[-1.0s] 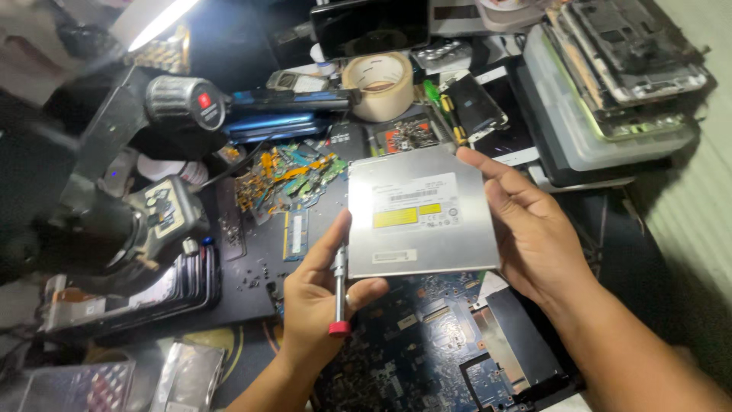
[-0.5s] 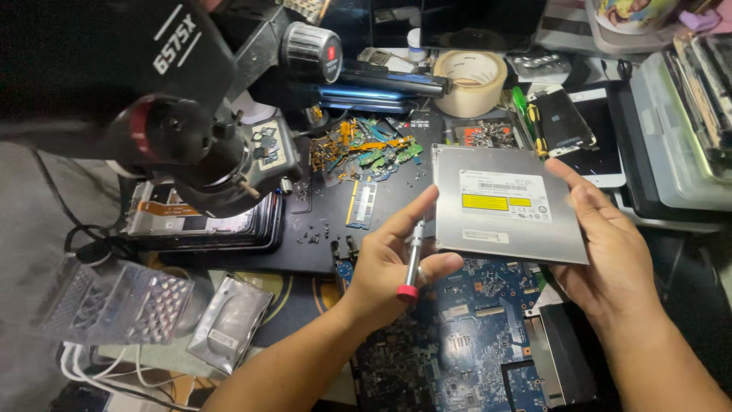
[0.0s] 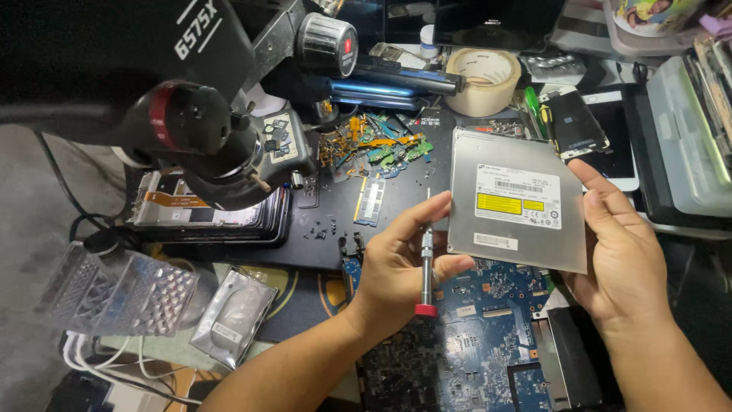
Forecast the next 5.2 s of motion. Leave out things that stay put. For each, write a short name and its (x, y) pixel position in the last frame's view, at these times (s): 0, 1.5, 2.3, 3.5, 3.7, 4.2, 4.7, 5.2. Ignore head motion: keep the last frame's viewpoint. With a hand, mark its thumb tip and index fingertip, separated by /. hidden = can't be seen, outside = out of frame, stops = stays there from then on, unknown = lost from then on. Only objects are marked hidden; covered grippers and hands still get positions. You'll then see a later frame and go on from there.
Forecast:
silver laptop optical drive: (518, 200) (475, 209) (479, 213) (465, 218) (465, 220) (460, 224) stops
silver precision screwdriver with red cap: (427, 261) (410, 256) (404, 256) stops
left hand: (465, 265)/(449, 199) (457, 276)/(413, 180) (438, 259)/(413, 187) (406, 250)/(398, 189) (410, 249)/(398, 190) (401, 251)/(393, 193) (406, 249)/(394, 192) (407, 249)/(393, 194)
right hand: (592, 191)/(572, 167) (562, 217)/(541, 187) (563, 220)/(541, 187) (547, 238)/(531, 203) (546, 240)/(531, 206) (540, 248)/(529, 212) stops

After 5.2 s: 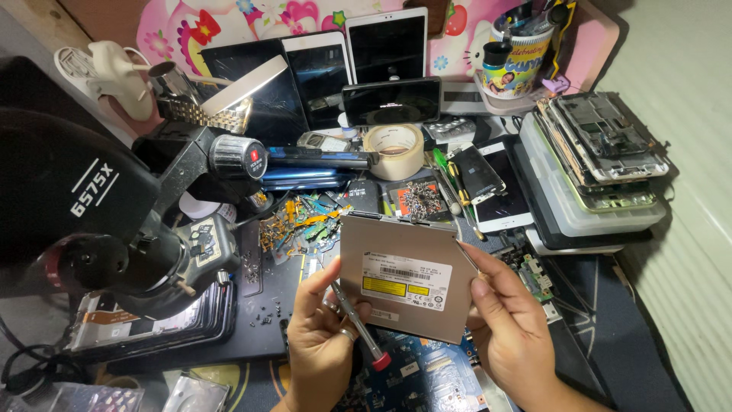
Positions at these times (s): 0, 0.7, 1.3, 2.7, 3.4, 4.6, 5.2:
silver laptop optical drive: (405, 277) (424, 282) (429, 285) (468, 311) (476, 314) (476, 314) (461, 301)
silver precision screwdriver with red cap: (356, 320) (357, 326) (374, 333) (381, 333) (395, 338) (397, 334) (382, 324)
left hand: (362, 313)/(339, 262) (364, 313)/(357, 275) (371, 320)/(366, 281) (408, 318)/(402, 282) (415, 318)/(406, 278) (419, 311)/(408, 278) (397, 302)/(389, 274)
right hand: (480, 285)/(460, 252) (486, 270)/(471, 244) (476, 267)/(481, 230) (495, 273)/(489, 236) (493, 268)/(484, 238) (495, 265)/(482, 234) (489, 269)/(482, 234)

